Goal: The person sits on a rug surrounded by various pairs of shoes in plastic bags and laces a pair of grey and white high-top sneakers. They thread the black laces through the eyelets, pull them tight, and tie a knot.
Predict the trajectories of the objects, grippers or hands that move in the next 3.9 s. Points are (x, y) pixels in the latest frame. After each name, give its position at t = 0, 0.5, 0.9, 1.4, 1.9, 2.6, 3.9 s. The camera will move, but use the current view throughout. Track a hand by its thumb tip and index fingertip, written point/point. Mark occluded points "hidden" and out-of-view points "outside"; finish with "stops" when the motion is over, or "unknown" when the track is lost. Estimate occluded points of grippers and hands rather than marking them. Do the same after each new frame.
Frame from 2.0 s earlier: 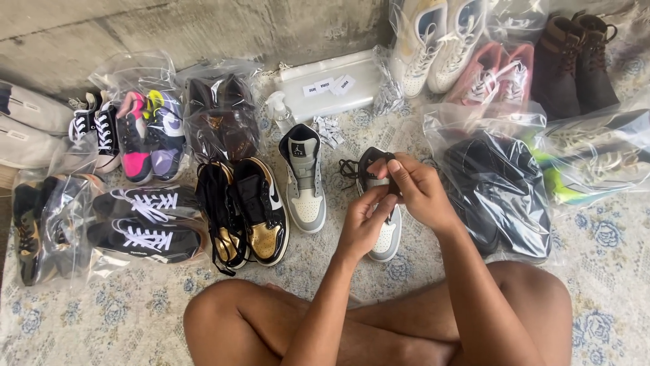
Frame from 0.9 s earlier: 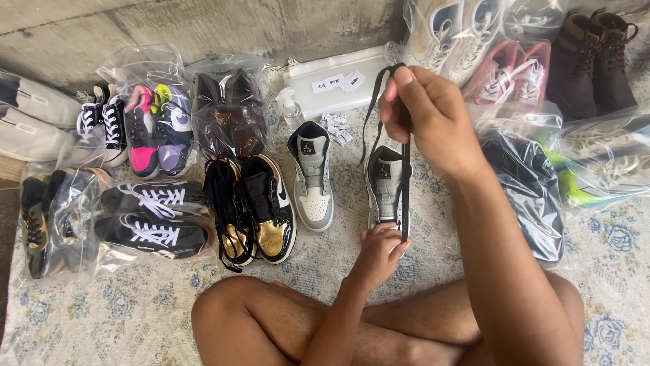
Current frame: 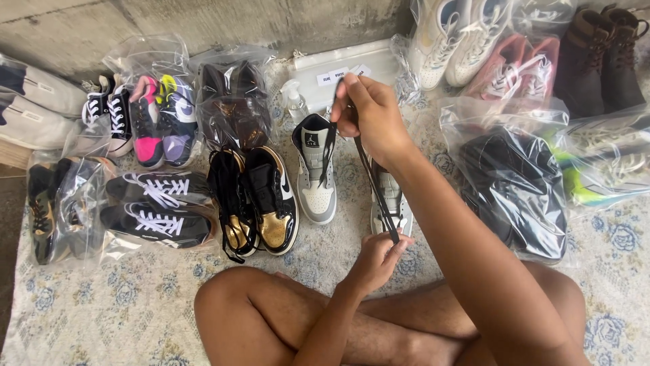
black shoelace: (366, 168) (379, 193) (370, 186) (382, 167) (372, 208) (390, 218) (389, 218)
left hand: (405, 242)/(411, 244) (408, 265)/(412, 270) (395, 246)/(405, 253) (391, 242)/(403, 250) (393, 246)/(407, 247) (325, 189)/(343, 194) (384, 221)/(372, 217)
right hand: (353, 74)/(340, 95) (373, 120)/(365, 133) (367, 98)/(358, 115) (382, 77)/(374, 95) (401, 205)/(391, 198) (458, 195)/(442, 202) (403, 216)/(413, 217)

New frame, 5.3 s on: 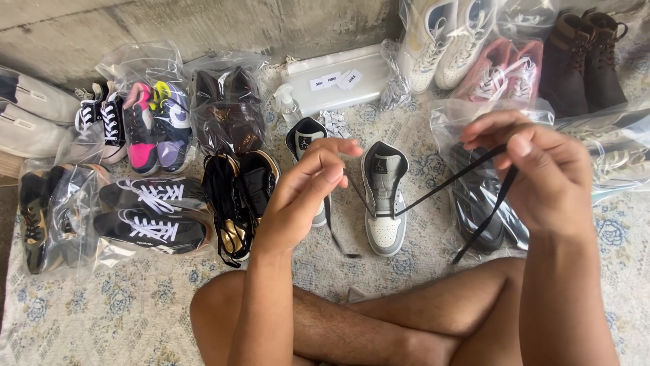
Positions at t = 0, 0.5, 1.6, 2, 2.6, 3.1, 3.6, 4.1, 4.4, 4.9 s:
black shoelace: (396, 212) (384, 210) (383, 216) (384, 214) (386, 216) (382, 214) (349, 222) (362, 212) (345, 214) (313, 208)
left hand: (338, 172)/(342, 187) (238, 175)/(257, 184) (355, 220)/(352, 218) (374, 215)/(365, 217) (367, 210)/(367, 218) (340, 233)/(333, 236) (394, 218)/(397, 217) (339, 199)/(356, 194) (291, 194)/(315, 189) (138, 175)/(178, 169)
right hand: (512, 147)/(505, 172) outside/(630, 145) (408, 201)/(413, 191) (397, 213)/(407, 215) (411, 211)/(413, 227) (418, 207)/(414, 223) (382, 212)/(377, 227) (391, 226)/(380, 211) (387, 223)/(383, 215) (389, 223)/(387, 217)

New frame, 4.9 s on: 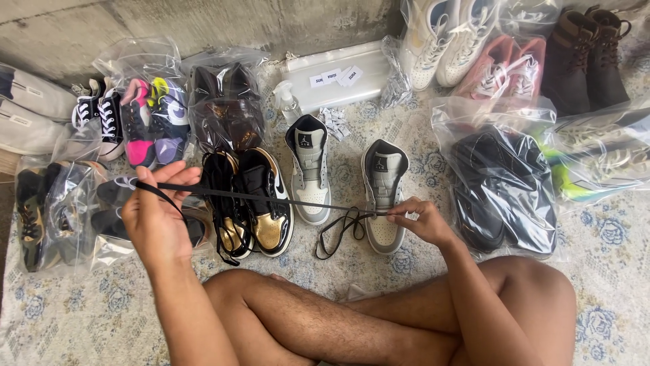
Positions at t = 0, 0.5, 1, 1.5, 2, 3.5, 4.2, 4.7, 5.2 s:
black shoelace: (315, 205) (327, 206) (386, 213) (398, 213) (403, 217) (390, 222) (397, 217) (398, 216) (386, 222)
left hand: (136, 171)/(177, 165) (163, 171)/(189, 169) (271, 188)/(289, 194) (295, 192)/(304, 200) (335, 210)/(336, 216) (378, 218)/(374, 219) (373, 211)/(373, 215) (380, 222)/(376, 221) (368, 218)/(369, 218)
right hand: (391, 221)/(389, 215) (417, 220)/(422, 226) (544, 220)/(531, 234) (545, 215)/(541, 235) (561, 206)/(554, 225) (404, 223)/(400, 220) (383, 227)/(384, 231) (376, 228)/(383, 233) (388, 224)/(389, 222)

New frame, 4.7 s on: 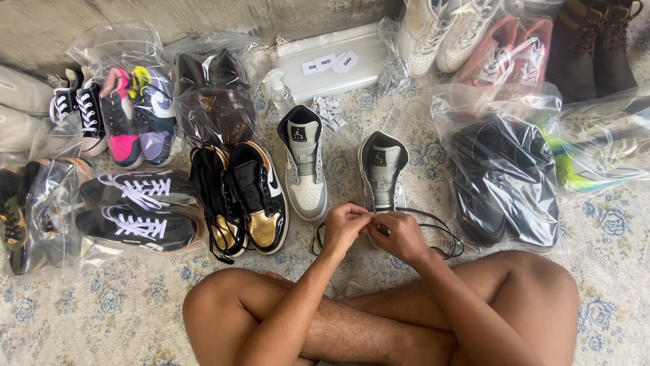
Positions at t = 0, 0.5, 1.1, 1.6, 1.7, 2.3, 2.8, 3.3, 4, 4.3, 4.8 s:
black shoelace: (391, 210) (379, 217) (379, 219) (384, 220) (384, 220) (377, 219) (377, 222) (376, 224) (381, 227) (380, 219) (390, 215)
right hand: (368, 224)/(375, 229) (381, 219)/(382, 217) (387, 217)/(387, 215) (411, 198)/(408, 197) (408, 200)/(406, 199) (386, 208)/(381, 202) (383, 211)/(378, 204) (384, 211)/(378, 203) (383, 206)/(377, 200) (393, 208)/(389, 204) (420, 207)/(415, 202)

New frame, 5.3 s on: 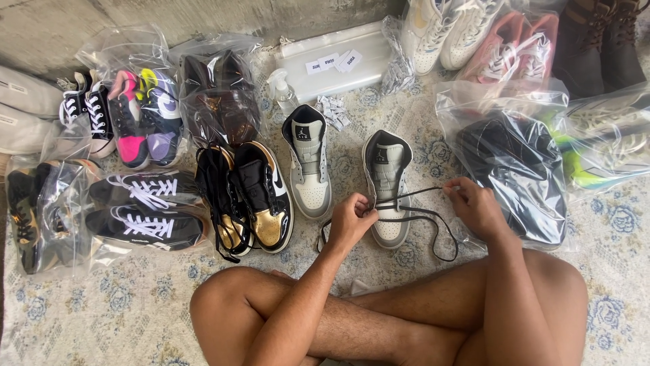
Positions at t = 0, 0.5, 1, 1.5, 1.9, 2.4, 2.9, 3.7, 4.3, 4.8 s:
black shoelace: (401, 210) (390, 213) (378, 215) (357, 213) (346, 207) (346, 206) (345, 206) (345, 206) (376, 207) (381, 205)
left hand: (375, 214)/(367, 207) (389, 227)/(382, 222) (407, 261)/(392, 260) (329, 221)/(308, 233) (286, 192)/(269, 213) (278, 185)/(272, 205) (266, 190)/(260, 205) (285, 192)/(271, 196) (378, 211)/(380, 192) (377, 210)/(380, 196)
right hand: (451, 197)/(448, 189) (404, 207)/(409, 192) (395, 205)/(394, 199) (397, 205)/(396, 200) (396, 204)/(394, 200) (393, 204)/(393, 199) (393, 203)/(391, 201) (393, 204)/(392, 200) (396, 205)/(395, 201) (400, 205)/(399, 201)

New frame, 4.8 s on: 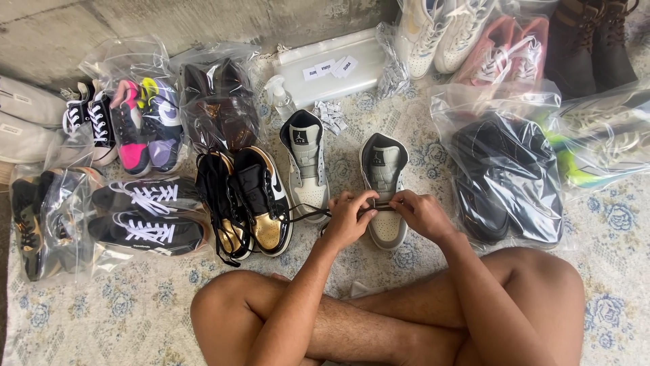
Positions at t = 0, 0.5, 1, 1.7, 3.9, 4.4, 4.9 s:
black shoelace: (378, 206) (377, 208) (379, 208) (380, 208) (467, 220) (469, 224) (459, 230)
left hand: (374, 211)/(377, 197) (372, 208)/(366, 205) (373, 209)/(367, 212) (366, 206)/(378, 195) stops

